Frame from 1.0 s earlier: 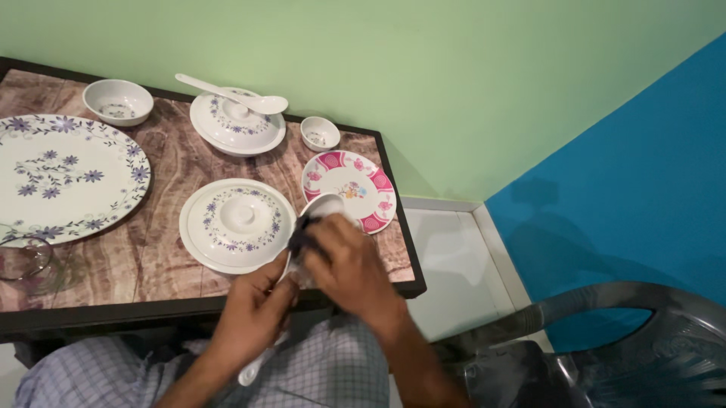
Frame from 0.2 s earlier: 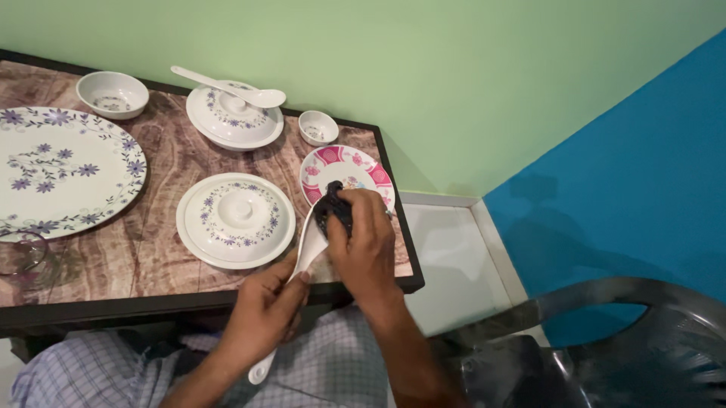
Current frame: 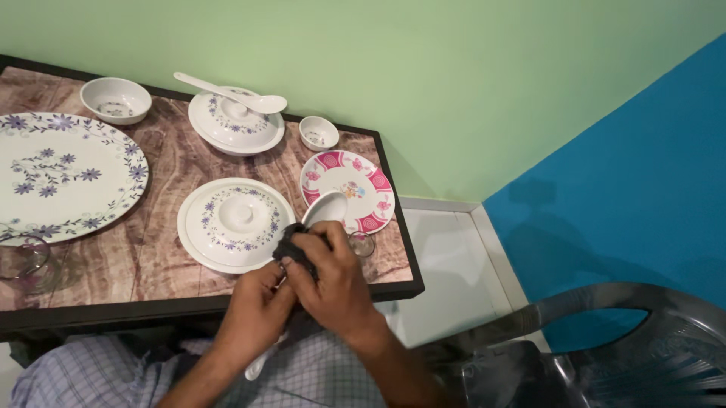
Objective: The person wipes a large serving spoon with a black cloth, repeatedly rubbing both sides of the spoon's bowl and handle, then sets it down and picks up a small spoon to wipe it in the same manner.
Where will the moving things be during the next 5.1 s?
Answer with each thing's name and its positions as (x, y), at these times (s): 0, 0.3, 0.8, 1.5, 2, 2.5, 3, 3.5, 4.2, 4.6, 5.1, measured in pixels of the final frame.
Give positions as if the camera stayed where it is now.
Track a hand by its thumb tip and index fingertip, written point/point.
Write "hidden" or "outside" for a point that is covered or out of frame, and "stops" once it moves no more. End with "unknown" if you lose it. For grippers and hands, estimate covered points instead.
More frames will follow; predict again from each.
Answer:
large white serving spoon: (292, 281) (306, 279) (325, 282) (330, 242) (328, 245) (332, 243) (322, 237) (323, 232) (324, 237) (312, 234) (316, 238)
black cloth: (294, 245) (336, 211) (341, 233) (308, 255) (324, 254) (369, 232) (311, 248) (326, 223) (369, 183) (323, 226) (323, 228)
left hand: (300, 281)/(312, 272) (307, 281)/(315, 255) (306, 274)/(309, 266) (290, 265)/(285, 227) (282, 270)/(292, 242) (282, 273)/(293, 253) (293, 273)/(304, 260) (287, 279)/(297, 249) (289, 272)/(305, 256) (285, 265)/(305, 267) (288, 272)/(305, 272)
right hand: (299, 251)/(306, 229) (326, 224)/(340, 206) (333, 237)/(343, 210) (327, 264)/(306, 230) (351, 248)/(325, 228) (385, 226)/(368, 215) (330, 251)/(312, 223) (322, 246)/(321, 214) (366, 182)/(372, 159) (326, 235)/(325, 212) (325, 235)/(331, 216)

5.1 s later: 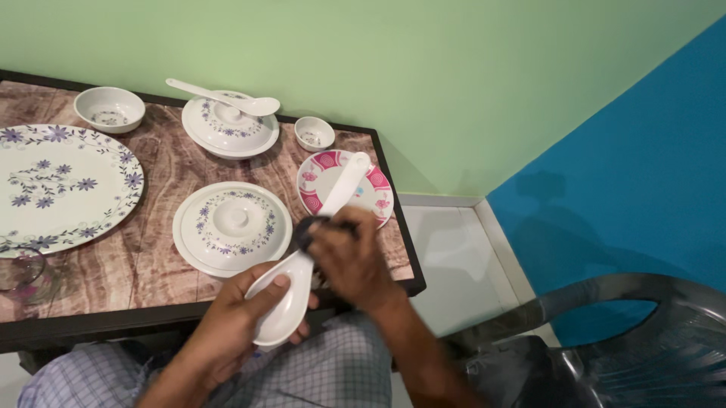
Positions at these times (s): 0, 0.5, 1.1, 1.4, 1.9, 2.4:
large white serving spoon: (311, 241) (317, 243) (327, 247) (326, 246) (326, 244) (312, 240)
black cloth: (316, 231) (330, 222) (391, 188) (361, 203) (374, 196) (329, 239)
left hand: (283, 276)/(301, 276) (287, 279)/(306, 274) (288, 284)/(305, 263) (288, 282)/(304, 264) (290, 280)/(307, 259) (285, 270)/(302, 257)
right hand: (319, 239)/(323, 219) (333, 234)/(337, 221) (386, 194)/(395, 179) (352, 216)/(362, 198) (355, 216)/(363, 196) (321, 249)/(333, 239)

